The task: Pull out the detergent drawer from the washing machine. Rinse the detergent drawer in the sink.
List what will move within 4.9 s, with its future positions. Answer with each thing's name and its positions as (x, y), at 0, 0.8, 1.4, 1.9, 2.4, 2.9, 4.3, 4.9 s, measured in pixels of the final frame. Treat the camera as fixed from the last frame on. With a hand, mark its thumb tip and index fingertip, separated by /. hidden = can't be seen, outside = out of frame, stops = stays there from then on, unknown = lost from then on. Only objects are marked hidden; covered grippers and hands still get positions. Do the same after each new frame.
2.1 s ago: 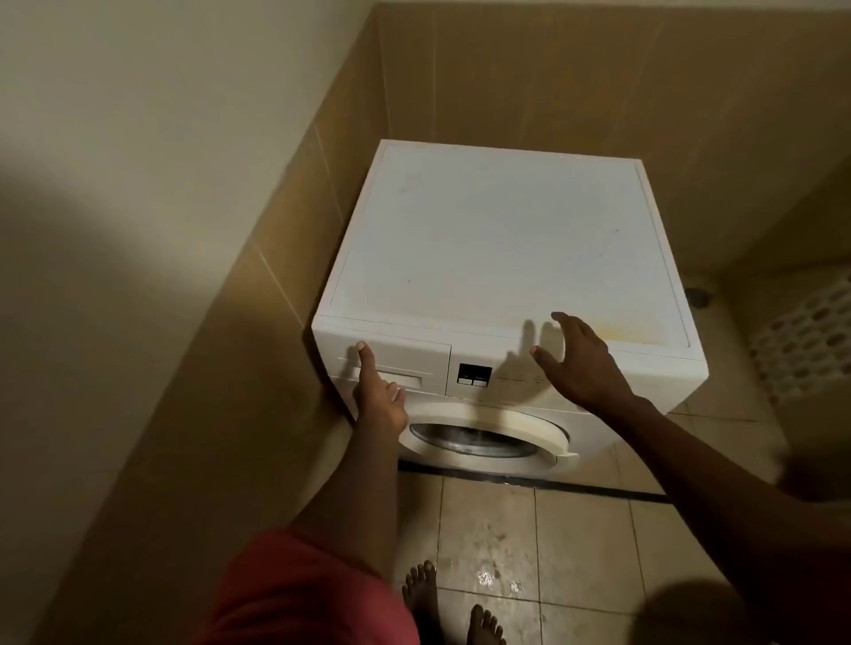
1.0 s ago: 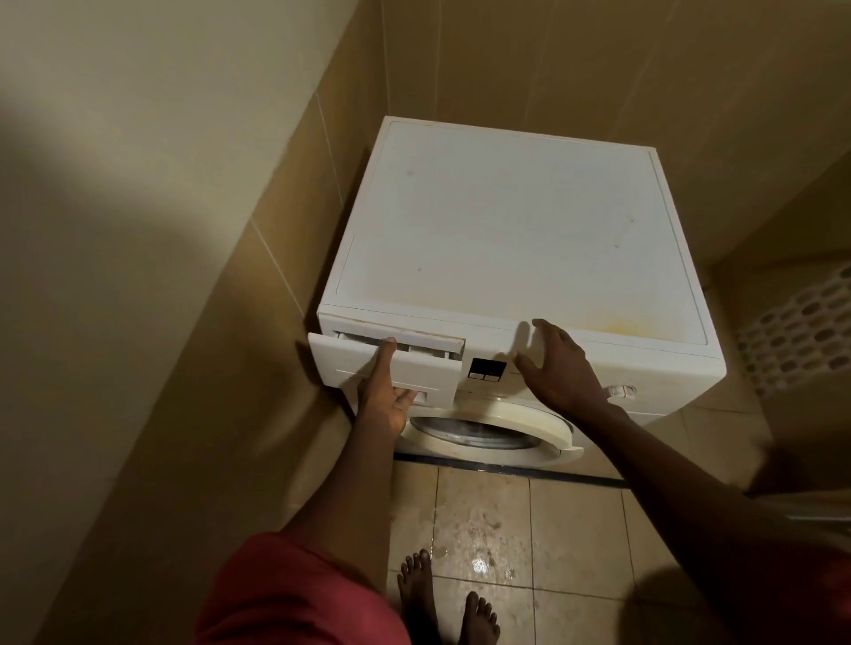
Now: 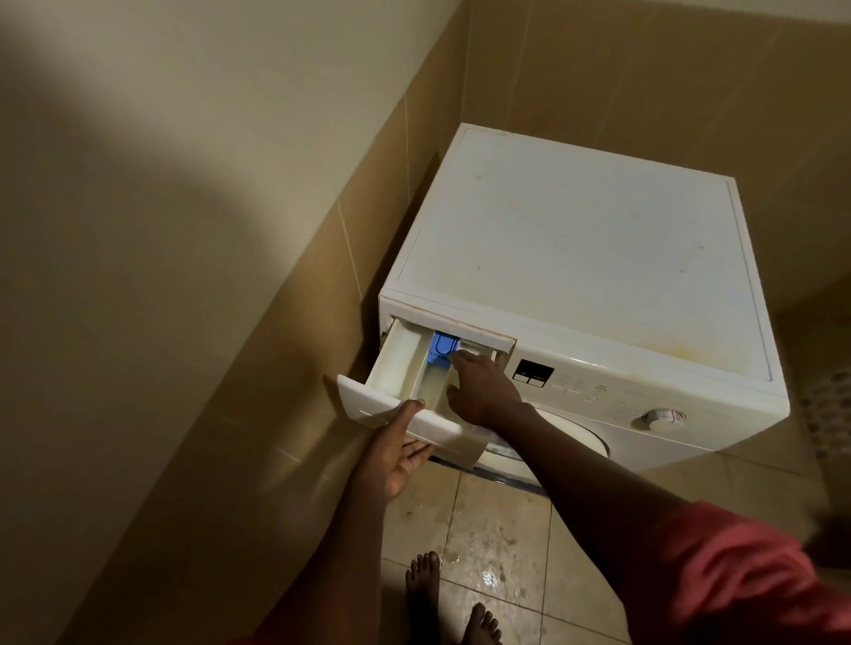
white detergent drawer with blue insert: (425, 383) (427, 381) (423, 395) (441, 452) outside outside hidden hidden
left hand: (426, 411)/(414, 413) (434, 410)/(423, 414) (423, 429)/(416, 434) (431, 502)/(428, 501) outside outside unknown
right hand: (450, 388)/(451, 356) (434, 382)/(442, 346) (431, 400)/(439, 362) (459, 449)/(466, 407) outside unknown

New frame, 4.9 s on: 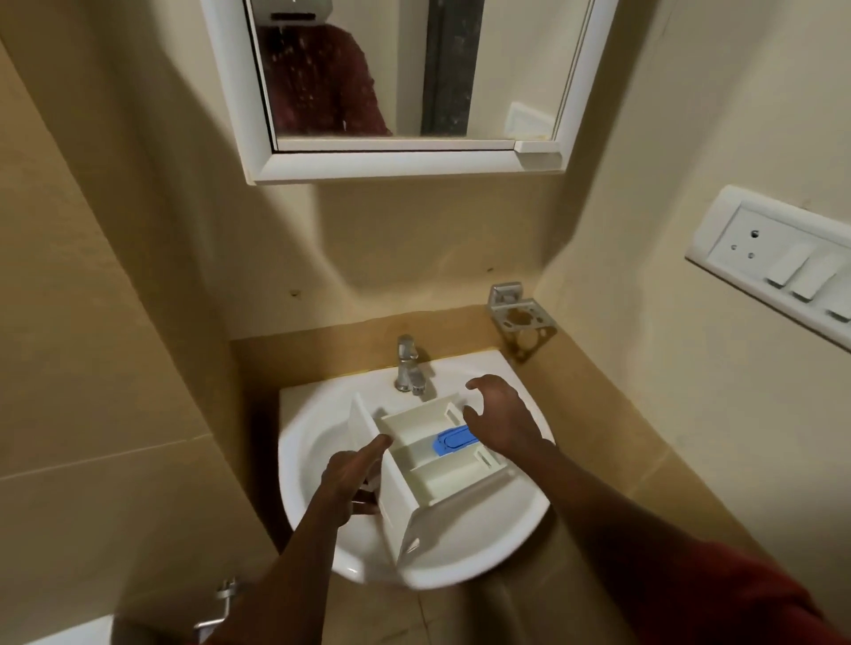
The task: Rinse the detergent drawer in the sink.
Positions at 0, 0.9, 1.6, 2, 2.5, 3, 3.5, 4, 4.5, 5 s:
white detergent drawer with blue insert: (429, 459) (442, 440) (441, 436) (437, 438) (438, 443) (437, 441) (431, 443) (435, 446) (437, 445) (447, 446)
left hand: (392, 439)/(383, 468) (401, 432)/(387, 448) (398, 434)/(396, 451) (396, 433)/(394, 451) (401, 433)/(383, 449) (405, 433)/(381, 445) (399, 435)/(386, 449) (398, 436)/(383, 449) (404, 438)/(382, 452) (407, 428)/(397, 458)
right hand: (467, 408)/(469, 385) (409, 356)/(414, 356) (420, 351)/(417, 349) (435, 359)/(436, 351) (401, 429)/(408, 429) (409, 426)/(417, 424) (420, 412)/(432, 414) (431, 418)/(430, 420) (432, 421)/(431, 424) (462, 407)/(456, 416)

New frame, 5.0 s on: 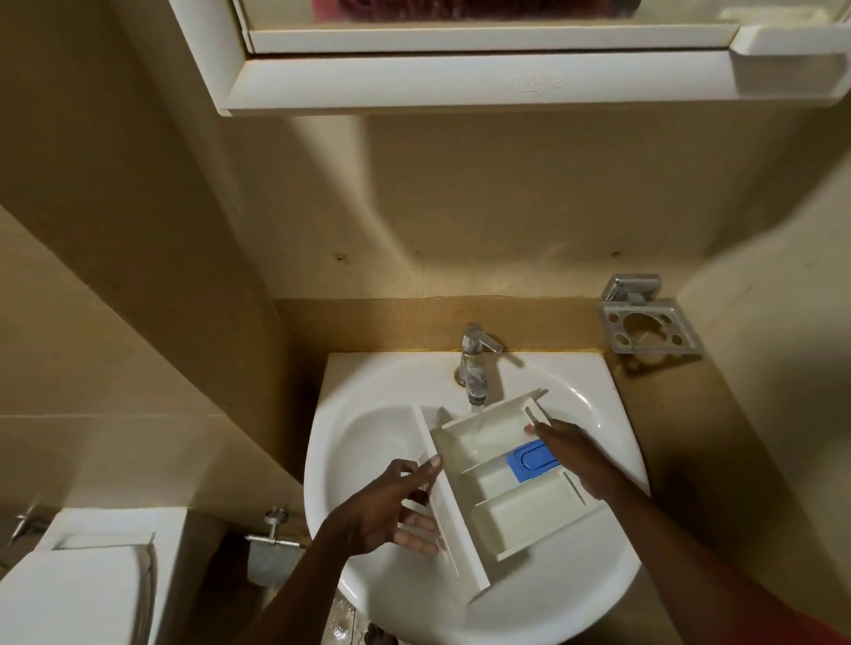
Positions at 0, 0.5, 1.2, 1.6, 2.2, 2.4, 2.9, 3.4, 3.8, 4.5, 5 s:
white detergent drawer with blue insert: (499, 480) (491, 484) (470, 502) (461, 484) (440, 458) (440, 457) (440, 454) (440, 452) (448, 457) (456, 462) (461, 463)
left hand: (445, 460)/(432, 479) (413, 399)/(420, 435) (437, 461)/(436, 463) (420, 452)/(421, 447) (397, 436)/(376, 413) (400, 434)/(376, 411) (396, 433)/(380, 414) (397, 433)/(380, 412) (400, 440)/(384, 419) (416, 447)/(399, 431) (422, 419)/(398, 409)
right hand: (532, 429)/(523, 435) (517, 420)/(508, 435) (443, 427)/(469, 434) (490, 411)/(497, 404) (469, 453)/(473, 429) (475, 493)/(472, 466) (462, 454)/(476, 428) (466, 450)/(480, 429) (486, 419)/(484, 412) (470, 465)/(479, 459) (478, 459)/(489, 458)

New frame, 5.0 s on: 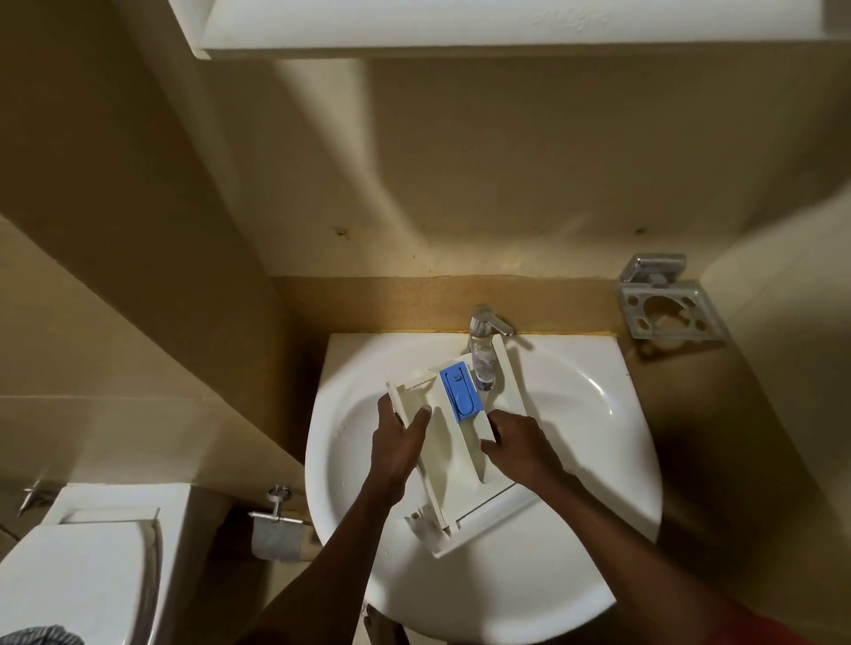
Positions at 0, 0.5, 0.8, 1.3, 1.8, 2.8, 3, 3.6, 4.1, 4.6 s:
white detergent drawer with blue insert: (468, 448) (466, 448) (474, 451) (471, 448) (490, 465) (478, 451) (470, 447) (468, 448) (463, 445) (452, 454)
left hand: (428, 403)/(403, 391) (445, 430)/(428, 429) (429, 413)/(419, 417) (426, 424)/(421, 439) (406, 392)/(398, 389) (439, 410)/(423, 410) (430, 411)/(414, 412) (433, 406)/(406, 395) (423, 406)/(402, 400) (403, 421)/(385, 419)
right hand: (484, 443)/(496, 444) (478, 431)/(473, 401) (475, 418)/(467, 406) (478, 443)/(520, 393) (516, 468)/(526, 388) (492, 403)/(481, 406) (488, 414)/(466, 403) (479, 455)/(474, 427) (492, 441)/(483, 415) (485, 454)/(480, 429)

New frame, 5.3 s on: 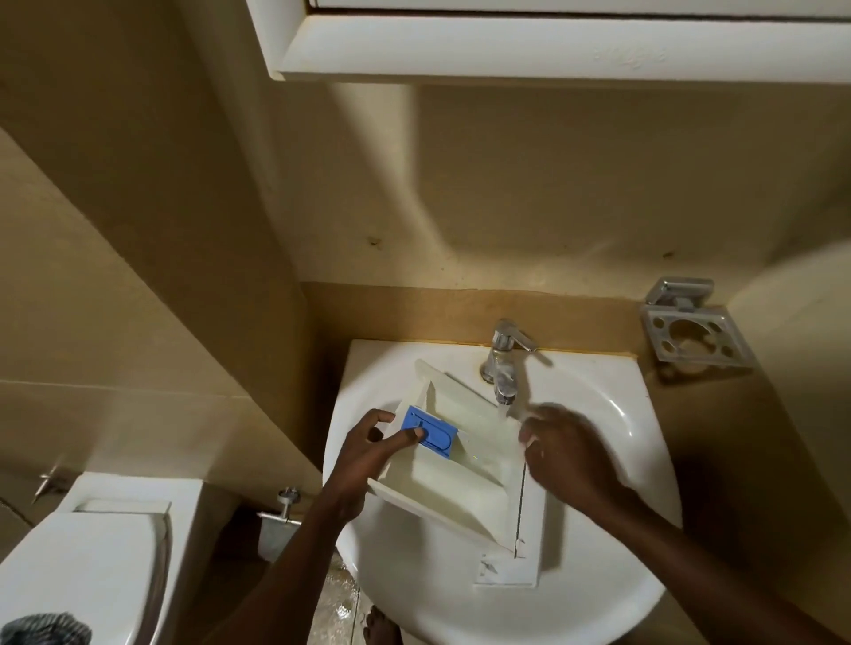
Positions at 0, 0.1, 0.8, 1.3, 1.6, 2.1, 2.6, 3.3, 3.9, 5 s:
white detergent drawer with blue insert: (467, 465) (463, 465) (491, 465) (503, 466) (499, 465) (485, 455) (488, 454) (481, 452) (476, 467) (479, 478)
left hand: (425, 426)/(405, 420) (420, 429)/(405, 418) (429, 456)/(432, 449) (467, 459)/(423, 417) (463, 450)/(439, 420) (458, 425)/(429, 389) (464, 425)/(450, 404) (452, 426)/(439, 406) (444, 432)/(425, 420) (435, 447)/(426, 445)
right hand: (534, 451)/(518, 436) (539, 432)/(551, 393) (542, 439)/(532, 427) (554, 450)/(569, 413) (553, 418)/(543, 403) (489, 459)/(474, 418) (507, 453)/(502, 451) (488, 505)/(474, 434) (512, 433)/(501, 422) (527, 425)/(539, 438)

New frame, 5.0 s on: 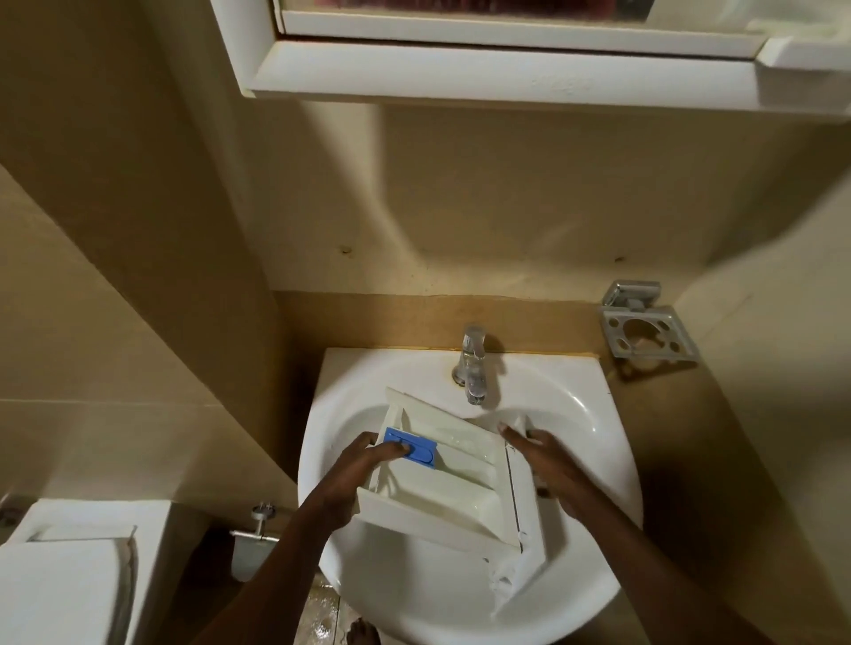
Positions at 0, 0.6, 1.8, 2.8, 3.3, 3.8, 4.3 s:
white detergent drawer with blue insert: (453, 477) (490, 485) (507, 485) (497, 492) (499, 482) (515, 462) (489, 474)
left hand: (410, 449)/(402, 447) (419, 448)/(426, 450) (445, 469)/(439, 480) (441, 459)/(432, 481) (371, 452)/(385, 468) (356, 475)/(358, 475) (393, 596)/(396, 521)
right hand: (498, 423)/(510, 437) (546, 422)/(537, 437) (547, 404)/(581, 398) (553, 439)/(562, 425) (557, 443)/(573, 421) (477, 432)/(535, 341) (537, 449)/(602, 423)

